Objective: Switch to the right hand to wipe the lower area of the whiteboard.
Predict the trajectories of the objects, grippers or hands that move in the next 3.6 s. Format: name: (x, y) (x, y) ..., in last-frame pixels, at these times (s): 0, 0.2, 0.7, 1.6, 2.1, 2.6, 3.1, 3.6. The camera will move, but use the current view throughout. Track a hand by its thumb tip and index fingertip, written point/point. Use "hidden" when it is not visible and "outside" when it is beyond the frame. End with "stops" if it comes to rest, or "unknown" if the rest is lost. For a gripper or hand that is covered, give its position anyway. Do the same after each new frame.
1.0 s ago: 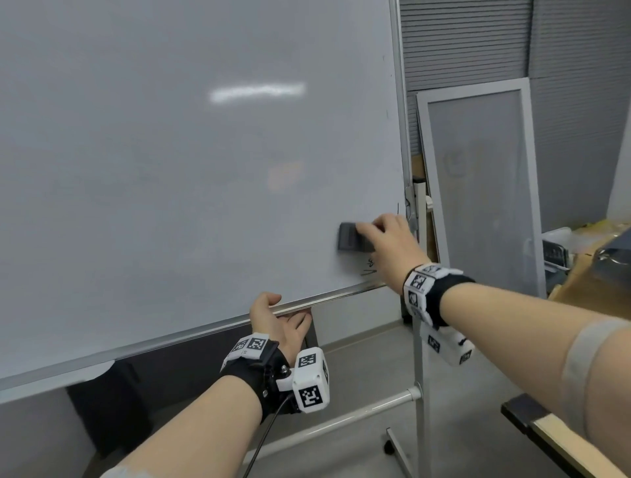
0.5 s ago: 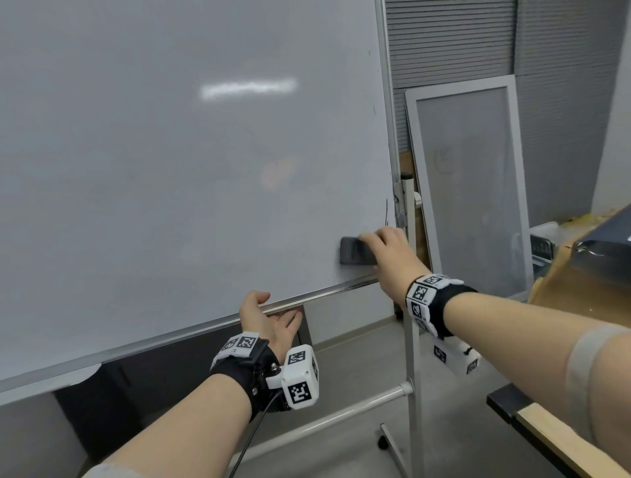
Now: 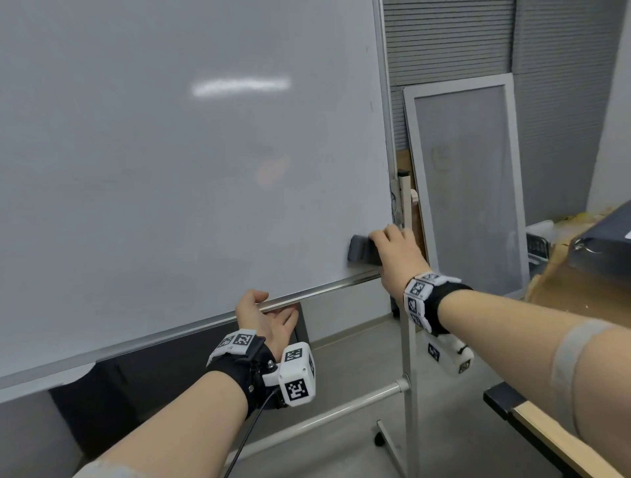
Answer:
dark gray whiteboard eraser: (366, 250) (369, 246) (374, 253) (321, 279) (180, 314) (13, 350) outside outside
left hand: (271, 299)/(280, 298) (272, 300)/(282, 295) (273, 299)/(280, 295) (257, 318)/(273, 305) (132, 373)/(143, 342) outside outside outside
right hand: (390, 267)/(372, 239) (394, 259)/(372, 232) (396, 265)/(383, 244) (337, 297)/(317, 265) (208, 326)/(176, 291) (51, 364)/(18, 343) outside (8, 377)/outside

